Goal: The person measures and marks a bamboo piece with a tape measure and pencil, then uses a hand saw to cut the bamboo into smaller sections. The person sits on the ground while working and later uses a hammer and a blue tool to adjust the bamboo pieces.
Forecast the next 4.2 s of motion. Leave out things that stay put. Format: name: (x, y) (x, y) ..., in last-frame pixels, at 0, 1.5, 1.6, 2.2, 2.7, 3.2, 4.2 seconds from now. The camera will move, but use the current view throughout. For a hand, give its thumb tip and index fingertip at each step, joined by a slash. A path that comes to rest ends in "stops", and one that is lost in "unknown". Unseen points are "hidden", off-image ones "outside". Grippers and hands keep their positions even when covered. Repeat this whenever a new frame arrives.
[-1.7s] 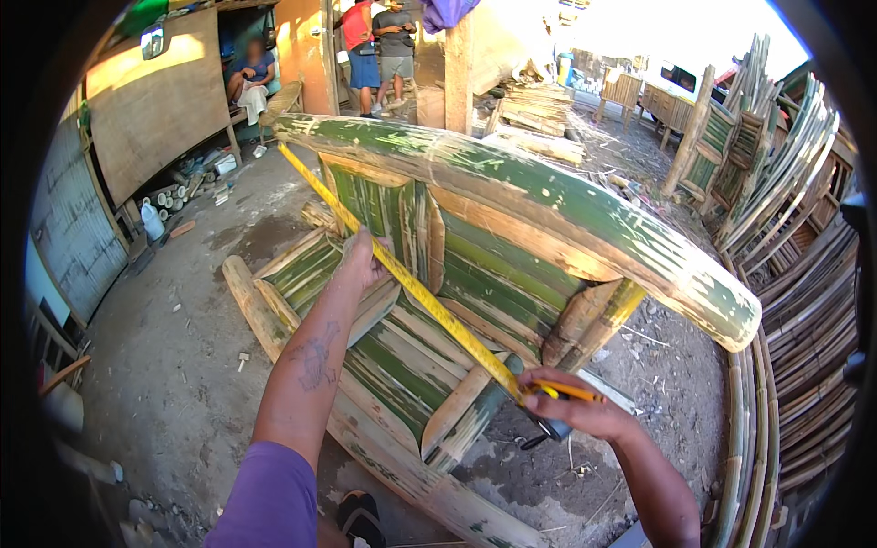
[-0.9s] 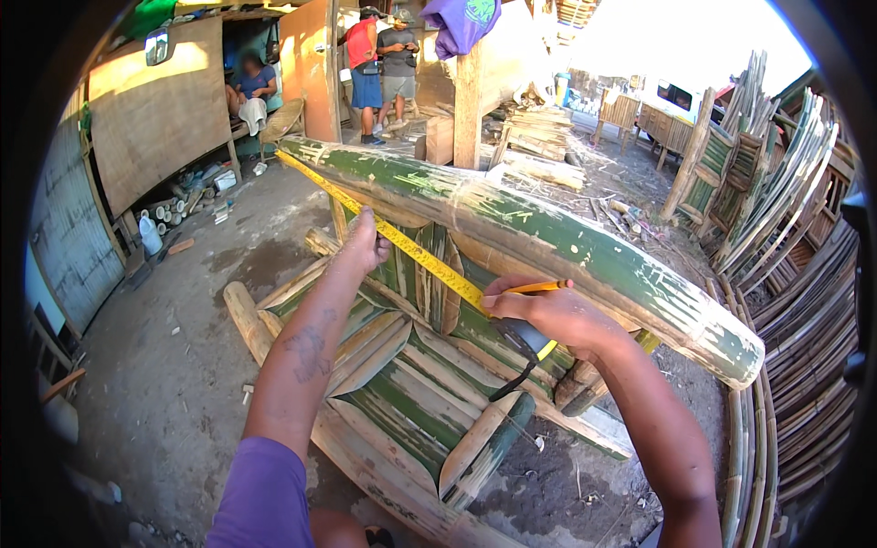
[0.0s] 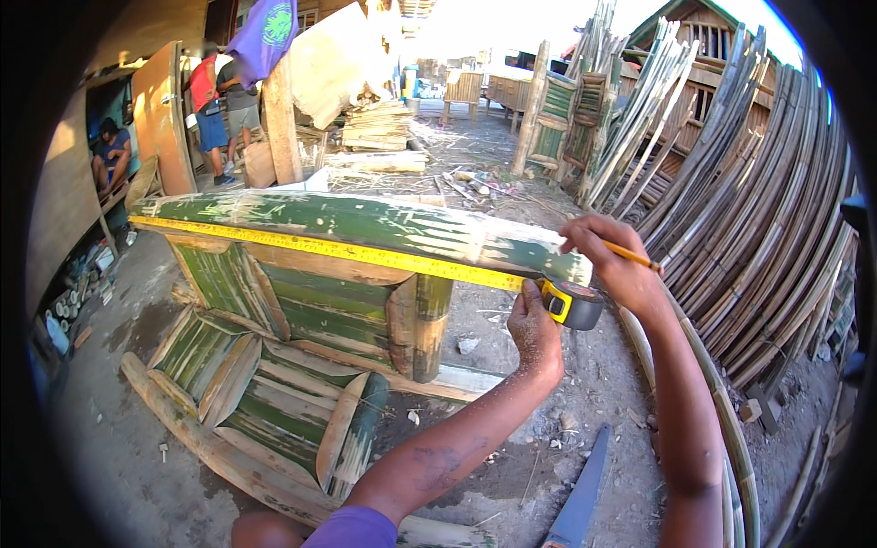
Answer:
yellow and black tape measure: (573, 306) (584, 307) (583, 309) (506, 427) (468, 479) (497, 476) (616, 477)
yellow pencil: (625, 253) (572, 245) (570, 248) (530, 407) (475, 454) (510, 453) (626, 492)
left hand: (523, 281)/(544, 276) (538, 270)/(553, 281) (538, 274)/(555, 283) (472, 406)/(485, 409) (361, 445)/(373, 444) (459, 450)/(469, 452) (579, 483)/(581, 487)
right hand: (572, 233)/(564, 230) (539, 270)/(542, 265) (539, 273)/(540, 267) (496, 412)/(498, 411) (446, 463)/(449, 471) (481, 454)/(482, 463) (635, 490)/(643, 469)

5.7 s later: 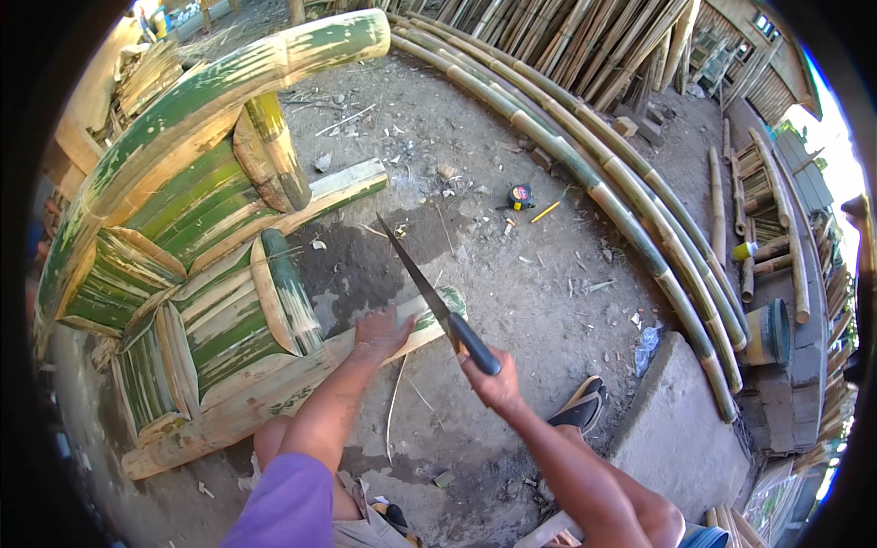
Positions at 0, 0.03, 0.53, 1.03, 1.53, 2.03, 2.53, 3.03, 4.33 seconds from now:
hand saw: (437, 304) (437, 305) (472, 374) (471, 373) (467, 360) (468, 375) (466, 369) (468, 368) (419, 283)
right hand: (461, 350)/(467, 356) (459, 360)/(466, 365) (502, 460)/(512, 462) (493, 448)/(498, 447) (493, 452)/(495, 433) (490, 458)/(489, 443) (494, 461)/(503, 461) (498, 460)/(508, 464) (439, 375)/(449, 376)

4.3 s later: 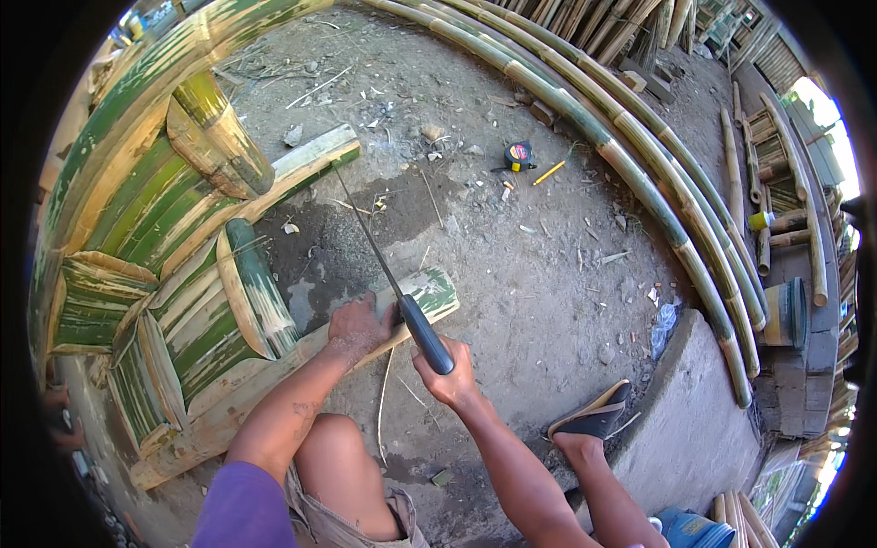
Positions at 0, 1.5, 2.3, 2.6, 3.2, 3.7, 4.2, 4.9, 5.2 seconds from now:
hand saw: (392, 279) (392, 281) (471, 410) (405, 304) (401, 298) (445, 375) (430, 351) (469, 408) (414, 324)
right hand: (427, 380)/(439, 379) (434, 379)/(444, 382) (505, 492)/(514, 493) (435, 380)/(447, 384) (431, 375)/(440, 375) (466, 447)/(472, 423) (459, 430)/(464, 428) (497, 481)/(497, 464) (445, 408)/(459, 415)

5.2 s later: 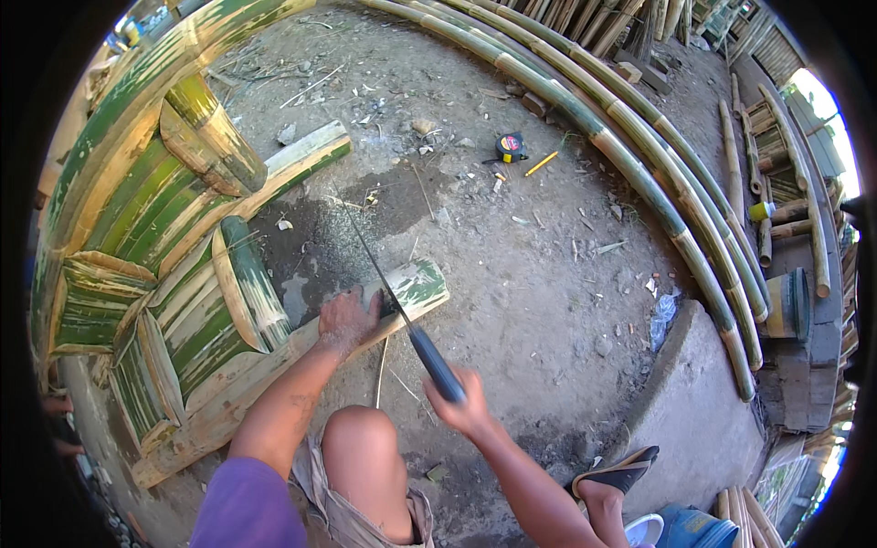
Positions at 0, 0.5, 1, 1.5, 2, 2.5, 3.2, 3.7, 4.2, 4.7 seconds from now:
hand saw: (403, 315) (398, 307) (393, 301) (388, 303) (372, 289) (367, 301) (429, 398) (426, 397) (430, 395) (431, 384)
right hand: (435, 400)/(450, 407) (433, 396)/(441, 397) (430, 389)/(436, 390) (424, 386)/(435, 391) (420, 390)/(421, 373) (417, 402)/(422, 394) (484, 476)/(478, 443) (473, 458)/(468, 439) (471, 456)/(466, 430) (465, 455)/(464, 428)

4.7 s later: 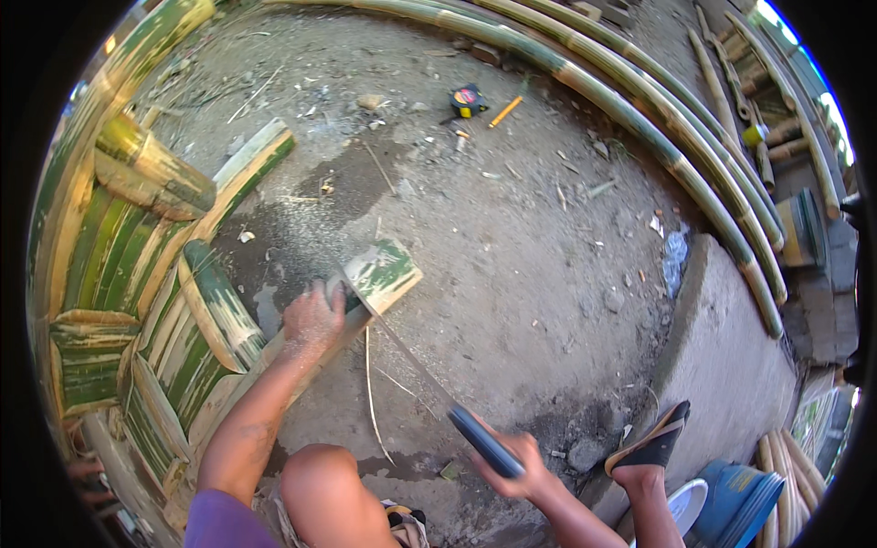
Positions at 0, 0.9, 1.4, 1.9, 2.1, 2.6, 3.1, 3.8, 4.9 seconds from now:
hand saw: (428, 375) (388, 293) (365, 306) (365, 306) (365, 306) (381, 295) (351, 274) (403, 353) (370, 153)
left hand: (339, 288)/(320, 293) (353, 292)/(335, 294) (351, 305)/(336, 298) (355, 314)/(337, 300) (353, 308)/(337, 300) (348, 281)/(336, 294) (350, 280)/(337, 297) (350, 280)/(340, 298) (337, 278)/(331, 276)
right hand: (469, 453)/(462, 422) (428, 386)/(432, 380) (380, 234)/(372, 231) (373, 229)/(366, 228) (406, 271)/(393, 269) (414, 386)/(429, 379) (398, 364)/(412, 365) (458, 432)/(464, 422) (409, 238)/(424, 239)

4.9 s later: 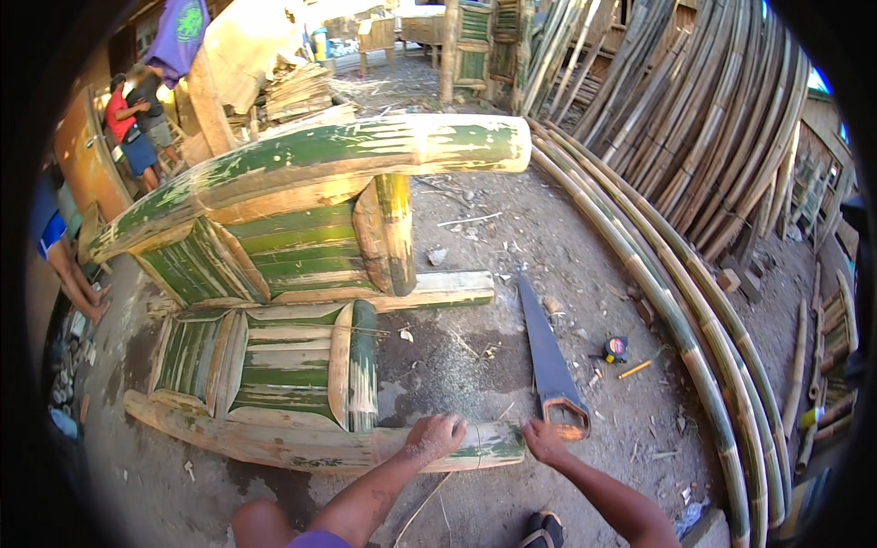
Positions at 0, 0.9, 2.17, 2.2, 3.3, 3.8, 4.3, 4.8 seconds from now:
hand saw: (550, 363) (550, 363) (550, 363) (550, 363) (550, 363) (550, 363) (544, 365) (473, 280)
green bamboo chair frame: (281, 304) (286, 309) (300, 290) (298, 290) (291, 279) stops
left hand: (463, 423)/(454, 415) (427, 412)/(406, 409) (432, 265)/(413, 280) (429, 260)/(411, 274) (454, 271)/(445, 271) (453, 314)/(440, 287) (454, 298)/(439, 286) (449, 290)/(437, 288)
right hand: (522, 426)/(529, 432) (531, 428)/(520, 444) (542, 267)/(535, 298) (540, 262)/(531, 292) (551, 251)/(550, 289) (615, 315)/(590, 331) (577, 436)/(574, 445) (473, 325)/(478, 331)

